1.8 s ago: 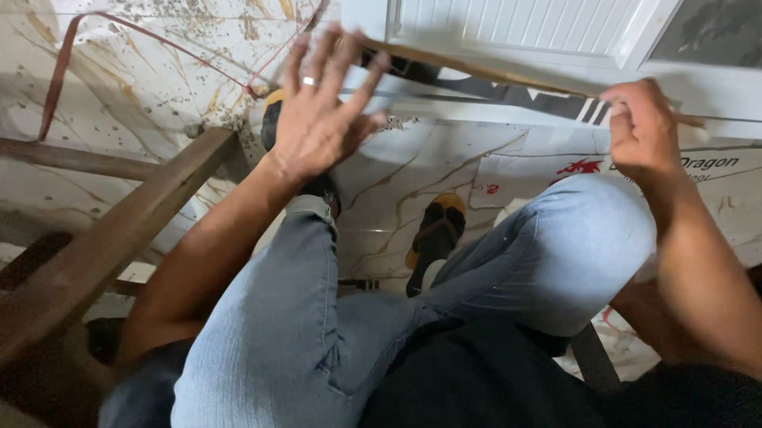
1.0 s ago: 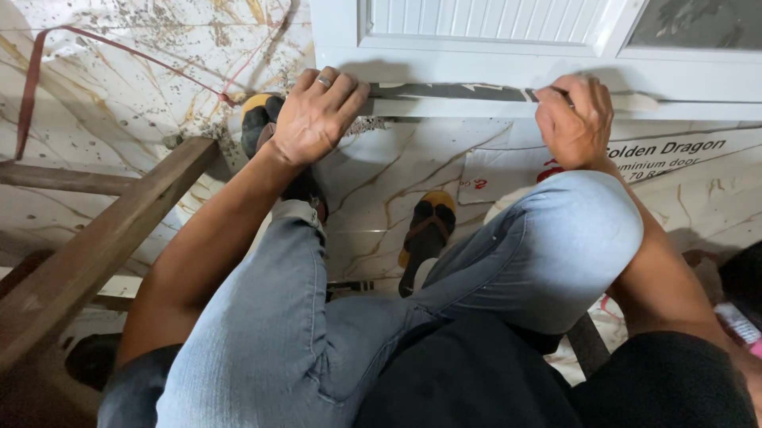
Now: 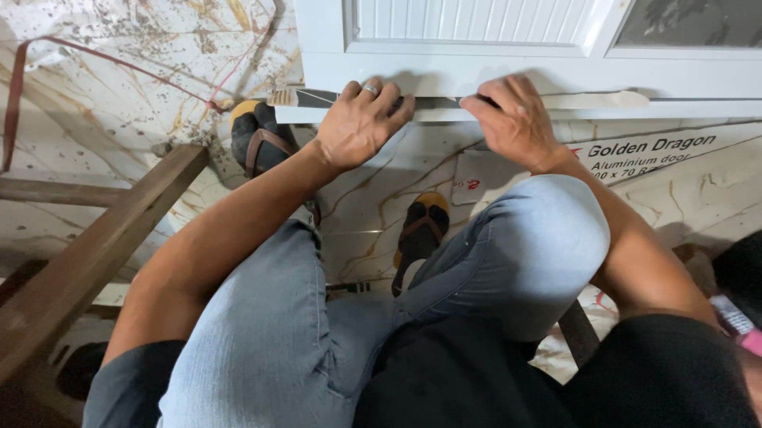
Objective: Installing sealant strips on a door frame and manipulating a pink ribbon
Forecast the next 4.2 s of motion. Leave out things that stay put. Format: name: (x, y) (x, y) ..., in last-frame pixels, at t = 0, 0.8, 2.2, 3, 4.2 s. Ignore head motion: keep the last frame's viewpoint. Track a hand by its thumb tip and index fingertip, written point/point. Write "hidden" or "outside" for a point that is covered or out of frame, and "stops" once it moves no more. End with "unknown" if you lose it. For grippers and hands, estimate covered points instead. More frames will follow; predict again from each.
black printed cardboard strip: (452, 102) (457, 99) (503, 99) (509, 101) (499, 102)
left hand: (396, 117)/(407, 93) (340, 110)/(345, 93) (373, 99)/(379, 94) (379, 111)/(390, 93) (381, 107)/(390, 94)
right hand: (477, 102)/(465, 99) (520, 99)/(508, 86) (616, 101)/(602, 100) (614, 106)/(604, 97) (663, 110)/(659, 105)

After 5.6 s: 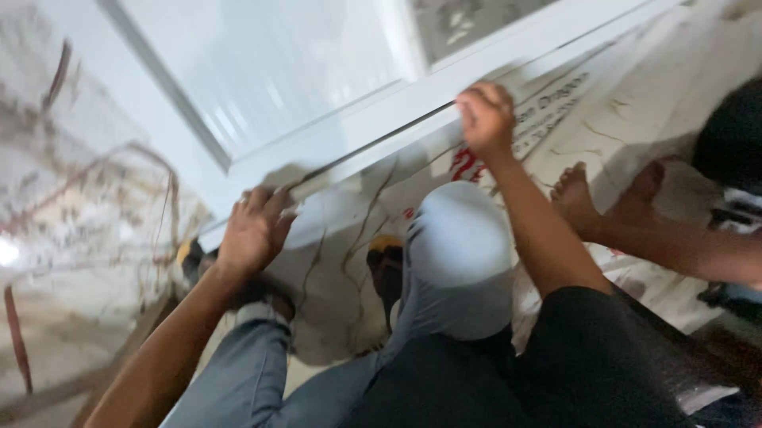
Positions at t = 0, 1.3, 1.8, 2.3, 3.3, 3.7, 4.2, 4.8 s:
black printed cardboard strip: (379, 140) (424, 112) (457, 98) (462, 95) (461, 96) (458, 96) (456, 98) (387, 134)
left hand: (294, 217)/(289, 190) (372, 154)/(377, 155) (418, 131)/(421, 130) (427, 127)/(430, 125) (429, 127)/(423, 123) (423, 131)/(417, 126) (420, 132)/(416, 127) (346, 188)/(328, 132)
right hand: (457, 100)/(456, 103) (515, 122)/(542, 111) (481, 137)/(534, 107) (479, 140)/(532, 110) (480, 139)/(532, 109) (480, 139)/(532, 110) (478, 138)/(531, 109) (490, 117)/(554, 90)

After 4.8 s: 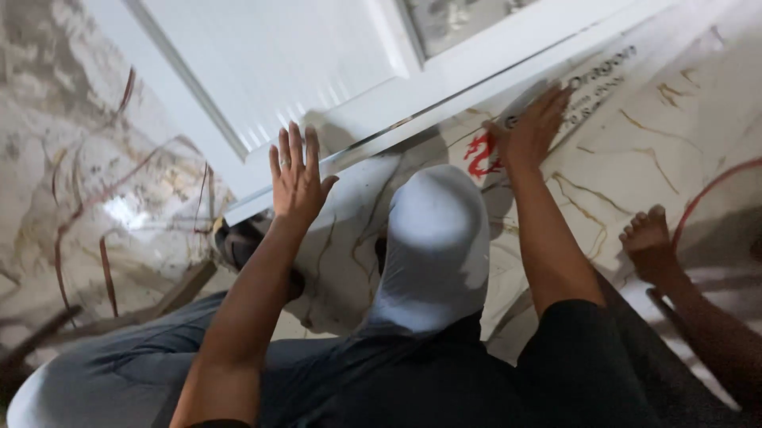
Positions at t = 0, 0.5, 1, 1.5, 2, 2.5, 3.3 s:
white cardboard strip: (616, 100) (616, 100) (616, 100) (615, 107) (614, 113) (520, 18) (388, 396)
left hand: (333, 181)/(309, 130) (319, 170)/(301, 131) (313, 159)/(301, 130) (316, 164)/(305, 136) (327, 178)/(307, 127) (431, 168)/(397, 75) (257, 265)/(249, 233)
right hand: (485, 114)/(556, 84) (468, 108)/(449, 42) (466, 109)/(450, 40) (465, 105)/(479, 45) (546, 161)/(560, 158) (442, 197)/(501, 138) (350, 130)/(375, 160)

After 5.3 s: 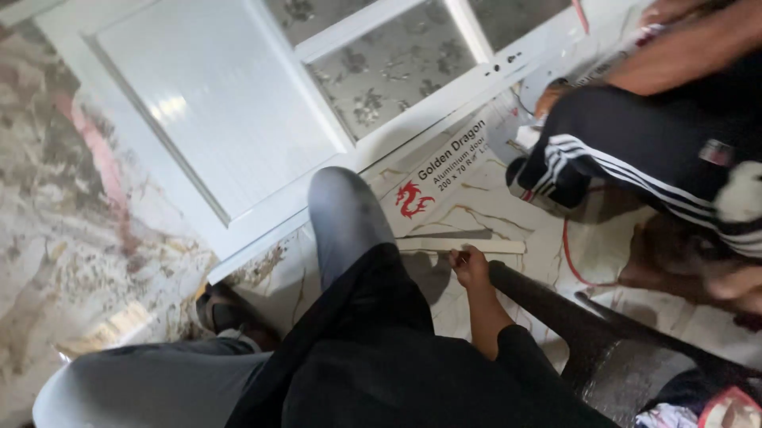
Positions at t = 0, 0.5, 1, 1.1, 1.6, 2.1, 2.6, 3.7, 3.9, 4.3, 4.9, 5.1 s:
white cardboard strip: (446, 245) (464, 205) (452, 152) (444, 184) (384, 268) stops
pink plastic ribbon: hidden hidden (258, 87) (290, 87) (254, 196) (240, 170) (189, 190) (172, 198) (176, 201) (215, 193) (183, 231) (186, 225)
right hand: (467, 243)/(464, 249) (468, 200)/(464, 200) (453, 161)/(459, 139) (441, 167)/(446, 149) (341, 179)/(354, 150) (246, 207)/(228, 199) (148, 200)/(131, 214) (141, 251)/(98, 243) (157, 264)/(139, 268) (191, 261)/(201, 252) (212, 276)/(224, 280) (225, 296)/(210, 286)

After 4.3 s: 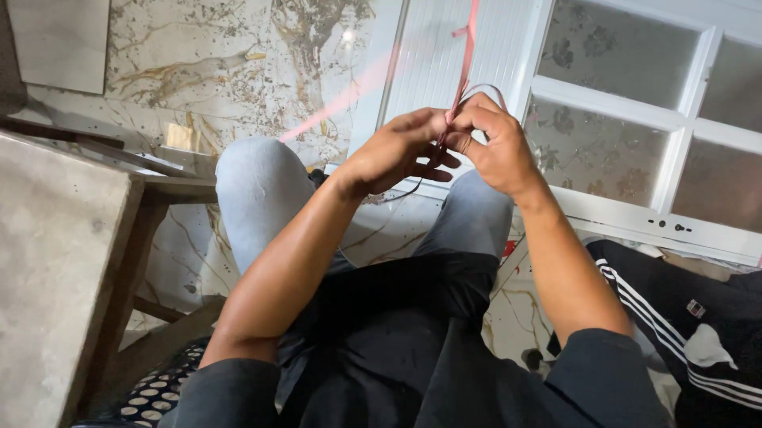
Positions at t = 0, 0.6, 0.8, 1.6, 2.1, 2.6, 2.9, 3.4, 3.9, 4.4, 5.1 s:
pink plastic ribbon: (451, 115) (412, 119) (413, 118) (405, 119) (391, 96) (431, 107) (435, 102) (445, 92) (421, 90) (442, 98) (425, 96)
left hand: (440, 122)/(455, 121) (412, 95)/(411, 104) (409, 100)/(412, 107) (365, 74)/(368, 63) (389, 93)/(388, 45) (426, 119)/(436, 82) (435, 128)/(439, 95) (426, 106)/(449, 82) (406, 98)/(425, 84) (404, 89)/(441, 100) (423, 109)/(424, 94)
right hand: (434, 139)/(444, 140) (416, 163)/(420, 174) (420, 184)/(418, 168) (481, 140)/(471, 136) (484, 135)/(525, 46) (453, 85)/(448, 89) (444, 90)/(448, 75) (461, 58)/(462, 70) (437, 93)/(451, 63) (463, 71)/(454, 70) (446, 94)/(452, 91)

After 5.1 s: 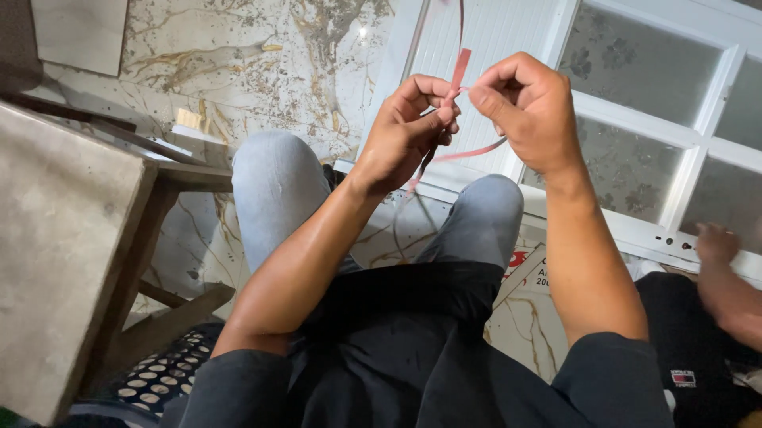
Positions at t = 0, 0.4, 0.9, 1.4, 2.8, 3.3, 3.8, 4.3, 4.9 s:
pink plastic ribbon: (451, 97) (451, 91) (456, 106) (458, 162) (471, 170) (500, 133) (527, 117) (489, 134) (491, 139)
left hand: (448, 111)/(450, 96) (442, 120)/(446, 97) (450, 79)/(473, 55) (434, 149)/(438, 138) (458, 169)/(468, 166) (438, 90)/(457, 98) (501, 107)/(484, 95) (492, 150)/(502, 131) (493, 157)/(485, 111)
right hand: (474, 97)/(479, 94) (471, 100)/(471, 101) (472, 108)/(474, 114) (472, 173)/(473, 170) (483, 169)/(478, 174) (518, 168)/(506, 152) (529, 150)/(550, 126) (476, 176)/(491, 151) (492, 156)/(496, 151)

